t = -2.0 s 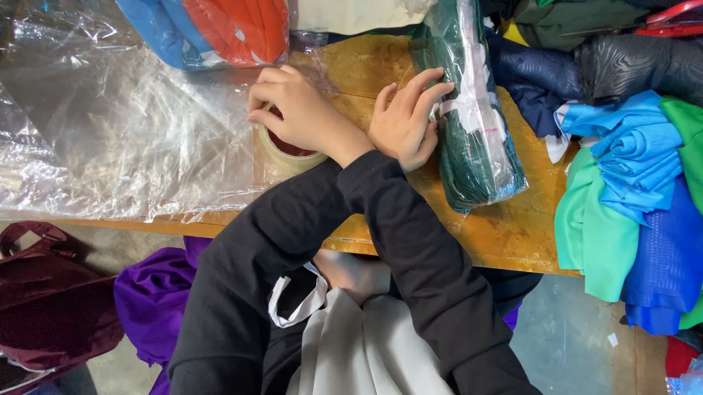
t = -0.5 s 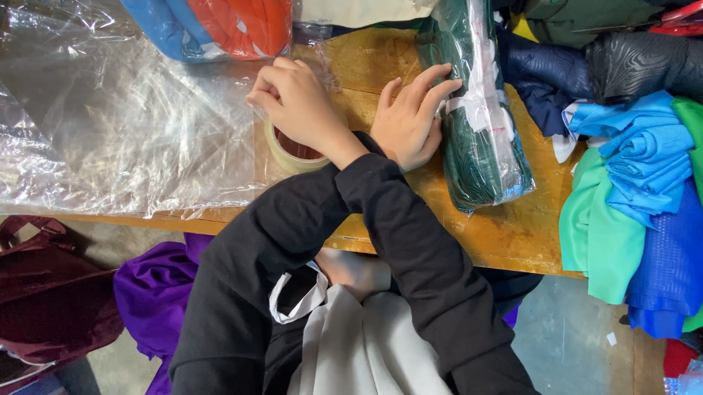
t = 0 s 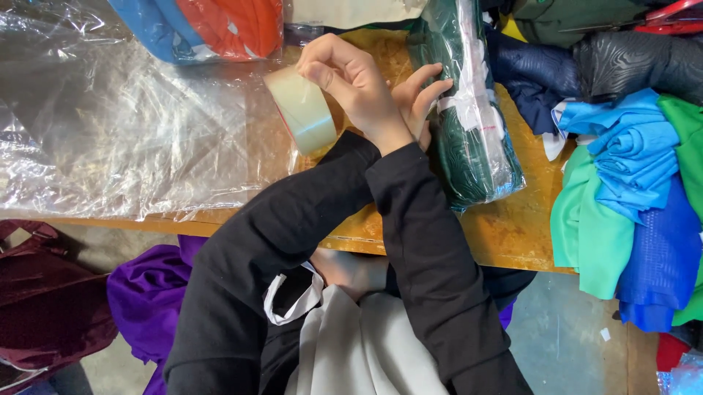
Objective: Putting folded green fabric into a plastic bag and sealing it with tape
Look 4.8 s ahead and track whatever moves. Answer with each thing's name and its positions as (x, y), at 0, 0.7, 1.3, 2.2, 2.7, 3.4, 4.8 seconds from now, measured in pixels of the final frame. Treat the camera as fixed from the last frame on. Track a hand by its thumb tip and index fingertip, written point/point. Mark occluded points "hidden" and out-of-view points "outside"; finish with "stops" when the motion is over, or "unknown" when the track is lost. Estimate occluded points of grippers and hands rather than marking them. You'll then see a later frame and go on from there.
roll of clear tape: (302, 108) (324, 104) (370, 47) (342, 7) (345, 11) (341, 19) (324, 22)
green fabric in plastic bag: (467, 101) (466, 100) (479, 96) stops
left hand: (431, 103)/(447, 76) (426, 117)/(441, 89) (386, 87)/(366, 73) (375, 47)/(358, 27) (373, 54)/(368, 39) (383, 61)/(388, 32) (345, 25)/(358, 16)
right hand: (308, 66)/(306, 77) (343, 39)/(337, 49) (408, 18)/(397, 34) (425, 15)/outside (394, 24)/(387, 36) (388, 51)/(387, 52) (385, 61)/(389, 50)

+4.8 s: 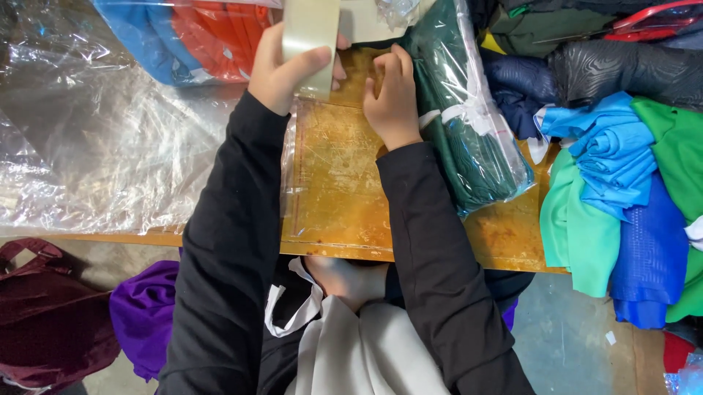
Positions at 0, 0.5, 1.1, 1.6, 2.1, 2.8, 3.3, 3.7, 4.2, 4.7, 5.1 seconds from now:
roll of clear tape: (311, 46) (325, 57) (335, 66) (337, 66) (338, 71) (339, 75) stops
green fabric in plastic bag: (468, 110) (495, 122) stops
left hand: (330, 48)/(342, 39) (342, 64)/(350, 56) (348, 78)/(352, 79) (351, 79)/(346, 79) (351, 83)/(349, 81) (353, 88)/(347, 87) (354, 93)/(350, 92) (355, 93)/(351, 91) (355, 95)/(348, 94) (358, 97)/(348, 96) (358, 95)/(351, 90)
right hand: (374, 78)/(377, 68) (395, 56)/(393, 51) (392, 4)/(389, 5) (393, 7)/outside (407, 23)/(406, 17) (398, 38)/(389, 32) (392, 26)/(391, 28) (377, 28)/(390, 39) (387, 20)/(386, 21) (396, 11)/(399, 11) (402, 7)/(399, 14)

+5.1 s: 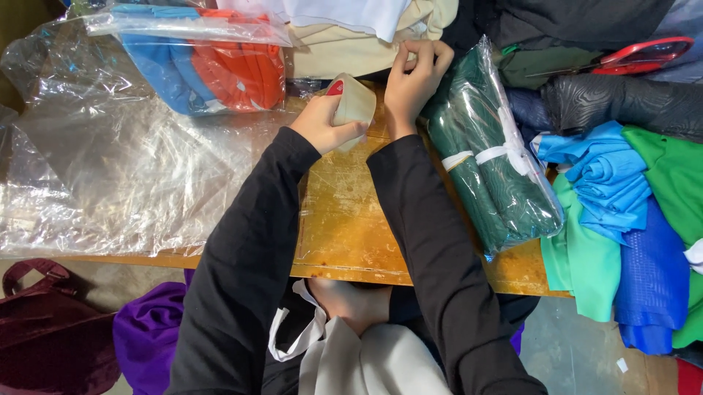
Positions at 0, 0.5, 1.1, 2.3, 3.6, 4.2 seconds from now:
roll of clear tape: (351, 109) (353, 109) (368, 98) (426, 133) (417, 147) (414, 149)
left hand: (366, 124)/(358, 119) (365, 126)/(362, 113) (383, 132)/(365, 128) (420, 163)/(421, 114) (427, 151)/(408, 149) (396, 111)/(402, 118)
right hand: (405, 46)/(403, 51) (409, 54)/(402, 54) (406, 48)/(417, 43) (445, 162)/(440, 156) (431, 170)/(424, 164) (431, 165)/(422, 157)

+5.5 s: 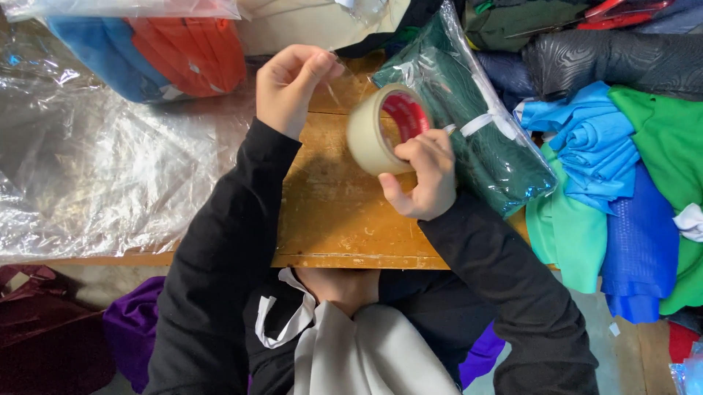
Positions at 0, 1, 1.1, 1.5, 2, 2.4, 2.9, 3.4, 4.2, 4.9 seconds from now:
roll of clear tape: (390, 131) (390, 152) (390, 152) (391, 151) (389, 152) (390, 151) (390, 152) (391, 152) (389, 157) (392, 158)
left hand: (327, 59)/(330, 68) (313, 126)/(323, 131) (309, 128)/(324, 133) (325, 159)/(338, 135) (353, 174)/(346, 151) (343, 163)/(343, 159) (346, 171)/(338, 167) (345, 170)/(348, 155) (322, 158)/(315, 148) (312, 169)/(303, 161)
right hand: (385, 173)/(399, 164) (376, 183)/(386, 169) (376, 184)/(385, 169) (374, 185)/(384, 168) (373, 184)/(383, 169) (374, 185)/(384, 169) (373, 184)/(385, 169) (374, 185)/(385, 170) (380, 191)/(396, 182) (505, 86)/(497, 77)

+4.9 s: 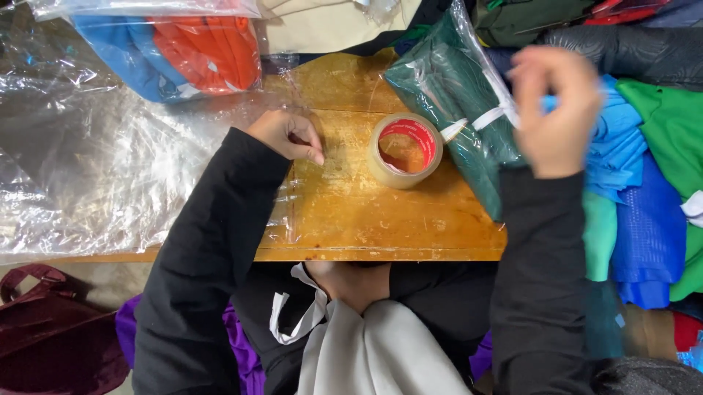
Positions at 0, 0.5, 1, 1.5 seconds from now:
left hand: (325, 162)/(316, 155) (324, 162)/(318, 157) (318, 152)/(329, 135) (318, 145)/(324, 147)
right hand: (519, 76)/(512, 67) (494, 111)/(489, 83) (415, 175)/(415, 155) (419, 142)/(419, 123)

